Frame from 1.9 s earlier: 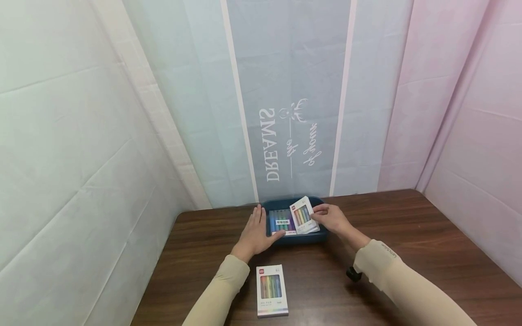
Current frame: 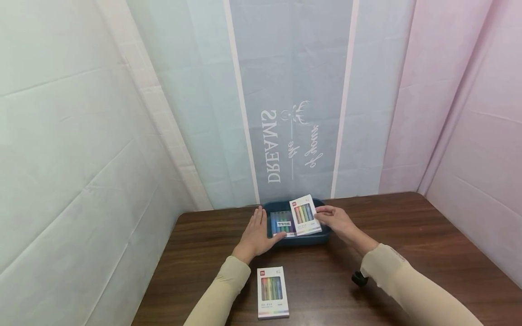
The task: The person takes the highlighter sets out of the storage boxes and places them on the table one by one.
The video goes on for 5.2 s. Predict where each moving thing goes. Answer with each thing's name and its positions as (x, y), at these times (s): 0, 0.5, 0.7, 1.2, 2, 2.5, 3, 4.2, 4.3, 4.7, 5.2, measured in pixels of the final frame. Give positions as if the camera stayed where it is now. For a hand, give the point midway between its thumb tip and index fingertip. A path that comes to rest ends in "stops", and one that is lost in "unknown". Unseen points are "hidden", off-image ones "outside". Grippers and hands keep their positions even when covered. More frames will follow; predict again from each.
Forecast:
white highlighter box: (304, 215) (305, 213) (305, 215) (307, 219) (307, 229) (309, 233) (309, 239) (311, 254) (311, 255) (312, 261) (310, 267)
right hand: (320, 214) (321, 213) (320, 215) (323, 218) (325, 228) (326, 232) (326, 237) (327, 253) (327, 253) (327, 260) (327, 267)

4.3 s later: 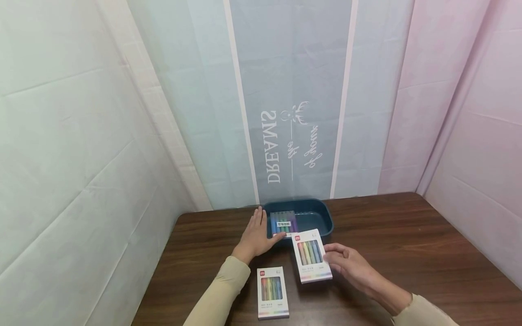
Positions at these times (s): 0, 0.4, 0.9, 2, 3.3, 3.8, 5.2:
white highlighter box: (312, 254) (312, 260) (310, 267) (306, 279) (305, 284) stops
right hand: (327, 253) (327, 259) (327, 266) (323, 280) (321, 286) stops

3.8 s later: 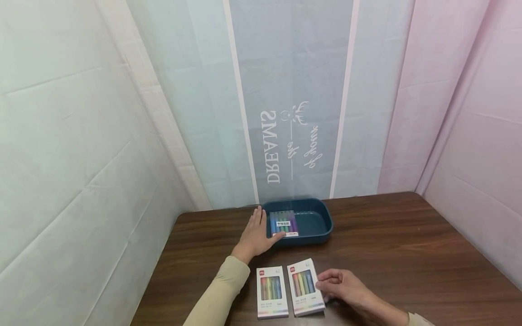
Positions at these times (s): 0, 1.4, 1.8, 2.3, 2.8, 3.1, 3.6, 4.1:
right hand: (322, 286) (323, 289) (323, 289) (324, 289) (324, 288) (324, 285) (323, 280) (321, 269)

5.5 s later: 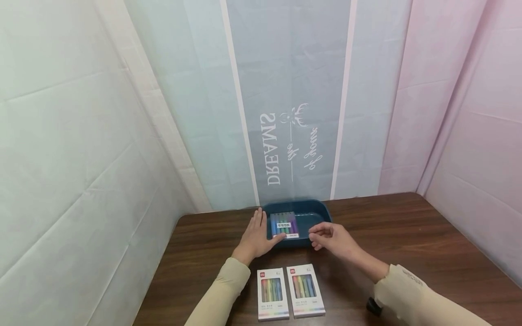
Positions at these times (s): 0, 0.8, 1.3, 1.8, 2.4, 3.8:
right hand: (315, 236) (310, 227) (309, 224) (308, 222) (307, 221) (302, 225)

